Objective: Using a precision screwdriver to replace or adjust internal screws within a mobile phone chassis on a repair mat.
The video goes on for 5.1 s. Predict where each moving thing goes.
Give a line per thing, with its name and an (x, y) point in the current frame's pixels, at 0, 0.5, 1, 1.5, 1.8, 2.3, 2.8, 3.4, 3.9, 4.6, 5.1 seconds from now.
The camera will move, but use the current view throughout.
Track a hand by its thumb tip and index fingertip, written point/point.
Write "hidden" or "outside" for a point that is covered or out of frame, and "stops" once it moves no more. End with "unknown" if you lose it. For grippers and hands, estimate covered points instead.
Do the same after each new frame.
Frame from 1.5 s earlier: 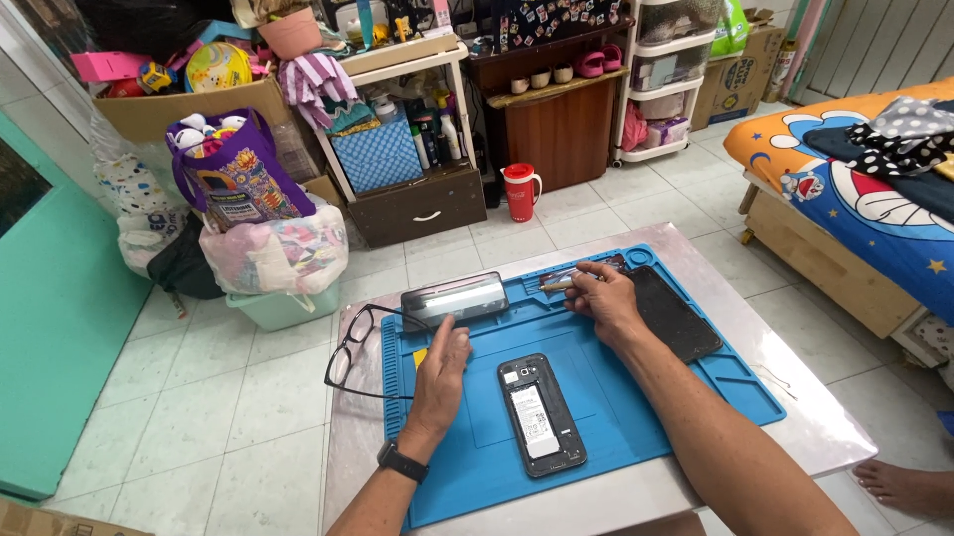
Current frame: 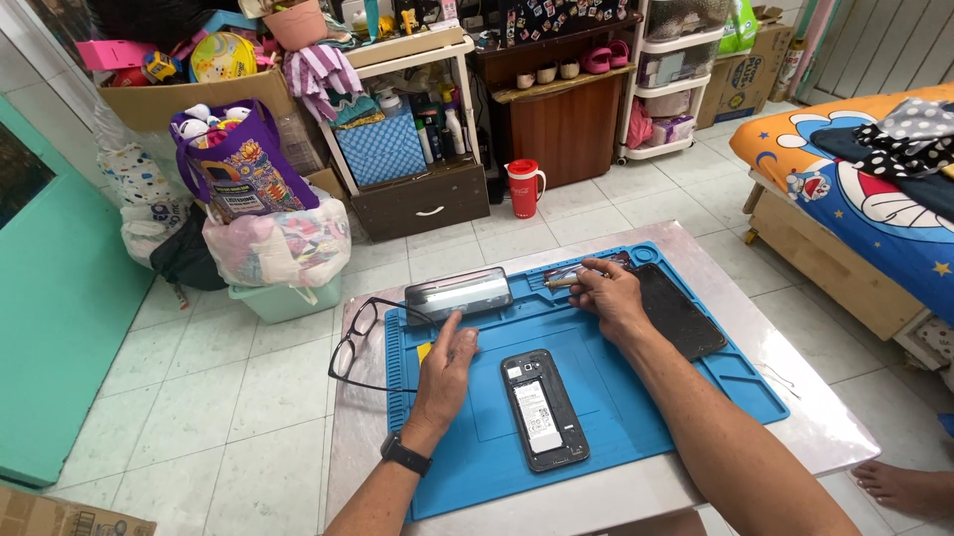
gold precision screwdriver: (577, 278) (576, 280) (576, 278) (577, 278) (576, 279) (578, 277) (582, 275) (582, 278) (612, 326) (669, 417) (659, 399)
left hand: (468, 331)/(456, 313) (469, 331)/(457, 312) (472, 330)/(460, 312) (472, 326)/(452, 311) (472, 324)/(450, 311) (476, 326)/(454, 310) (472, 326)/(453, 308) (462, 333)/(455, 313) (465, 338)/(472, 345) (464, 335)/(473, 337) (487, 338)/(471, 311)

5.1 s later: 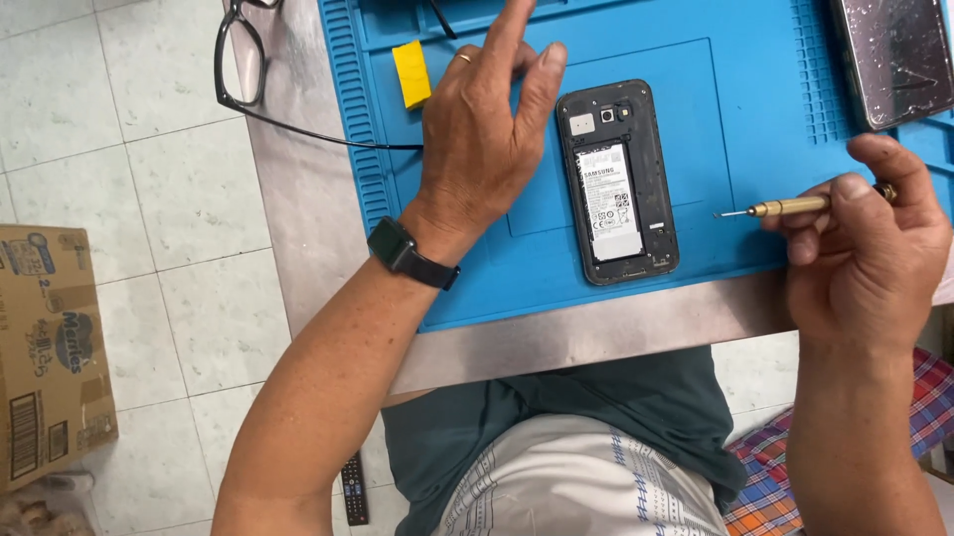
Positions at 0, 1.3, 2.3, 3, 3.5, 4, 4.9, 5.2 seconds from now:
gold precision screwdriver: (809, 204) (756, 183) (751, 184) (746, 188) (740, 186) (733, 184) (751, 187) (765, 181)
left hand: (555, 65)/outside (564, 60)/outside (563, 60)/outside (572, 113)/(602, 93) (615, 186)/(627, 176) (616, 200)/(635, 184) (625, 215)/(641, 188) (625, 200)/(637, 185)
right hand: (836, 179)/(851, 147) (779, 159)/(802, 125) (772, 162)/(797, 125) (769, 170)/(793, 129) (767, 162)/(783, 127) (762, 156)/(774, 125) (778, 161)/(792, 124) (797, 158)/(809, 119)

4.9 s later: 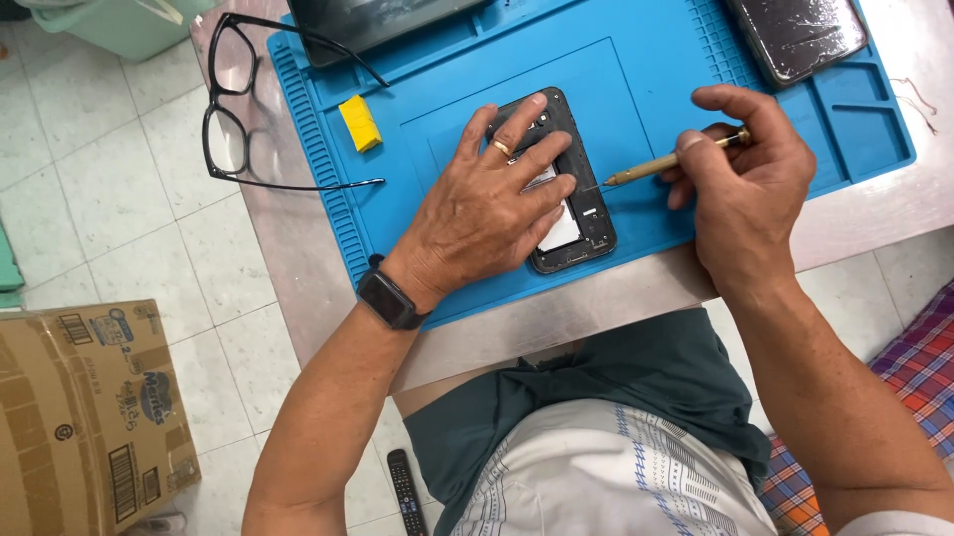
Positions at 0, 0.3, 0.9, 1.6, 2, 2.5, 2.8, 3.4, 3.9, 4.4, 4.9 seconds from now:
gold precision screwdriver: (671, 161) (681, 153) (690, 155) (721, 130) (747, 115) (758, 106) (708, 142) (658, 169) stops
left hand: (563, 208)/(568, 181) (557, 195)/(564, 180) (562, 219)/(574, 200) (567, 216)/(574, 195) (563, 211)/(576, 195) (551, 197)/(571, 179) (551, 194)/(566, 183) stops
right hand: (687, 133)/(692, 98) (702, 127)/(705, 90) (710, 133)/(718, 95) (750, 112)/(747, 84) (770, 106)/(774, 75) (783, 100)/(795, 71) (730, 126)/(751, 83) (677, 146)/(692, 108) (669, 149)/(682, 112) (676, 155)/(689, 117) (674, 156)/(686, 119)

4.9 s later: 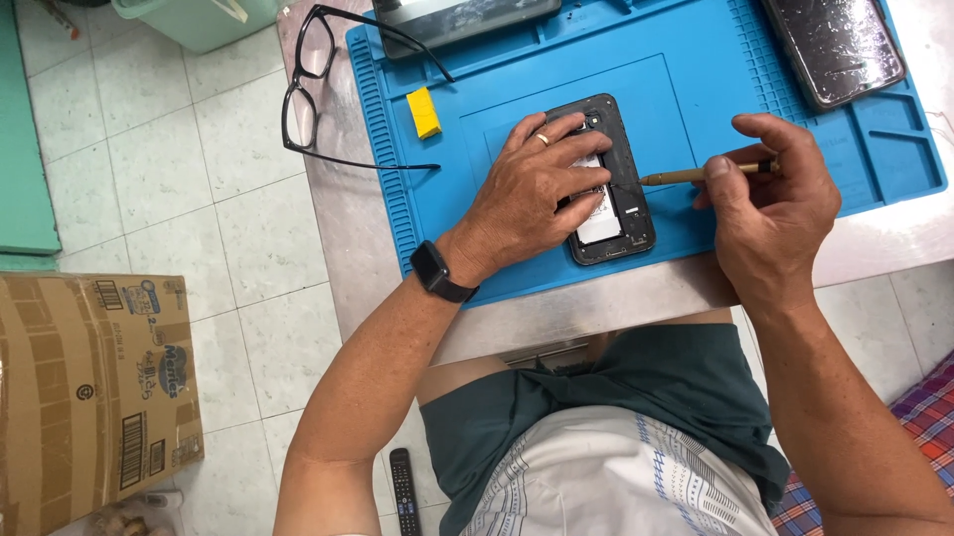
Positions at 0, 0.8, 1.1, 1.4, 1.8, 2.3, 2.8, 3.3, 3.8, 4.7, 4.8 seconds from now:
gold precision screwdriver: (701, 174) (695, 178) (688, 193) (692, 179) (723, 171) (700, 188) (700, 186) (703, 176) stops
left hand: (598, 191)/(607, 178) (602, 195)/(612, 183) (602, 207)/(614, 189) (612, 206)/(625, 195) (598, 191)/(616, 184) (594, 188)/(611, 181) (594, 186)/(611, 180) (598, 195)/(611, 177) (612, 191)/(620, 174) stops
right hand: (722, 157)/(737, 122) (712, 162)/(731, 128) (707, 186)/(723, 149) (712, 174)/(728, 131) (745, 150)/(768, 118) (719, 172)/(734, 141) (723, 170)/(738, 141) (728, 157)/(741, 127) (728, 154)/(741, 124) (723, 152)/(732, 124) (721, 152)/(733, 124)

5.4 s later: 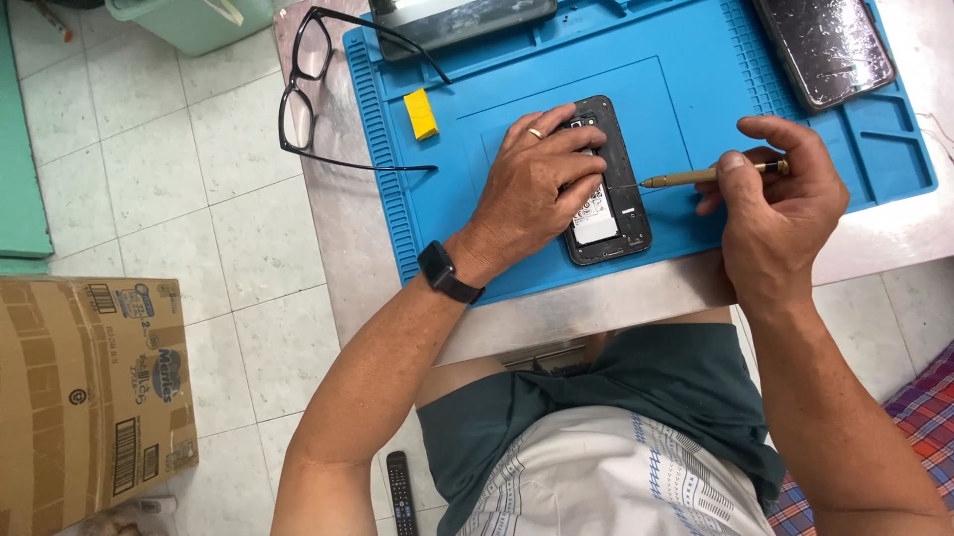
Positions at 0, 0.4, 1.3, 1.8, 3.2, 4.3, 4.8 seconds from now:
left hand: (598, 176)/(605, 168) (595, 175)/(604, 166) (594, 177)/(603, 168) (594, 177)/(603, 167) (595, 178)/(603, 167) (599, 191)/(615, 188) (591, 186)/(603, 185)
right hand: (731, 151)/(737, 127) (714, 158)/(724, 130) (717, 158)/(728, 129) (718, 151)/(725, 126) (720, 158)/(728, 126) (720, 167)/(732, 132) (722, 167)/(734, 131)

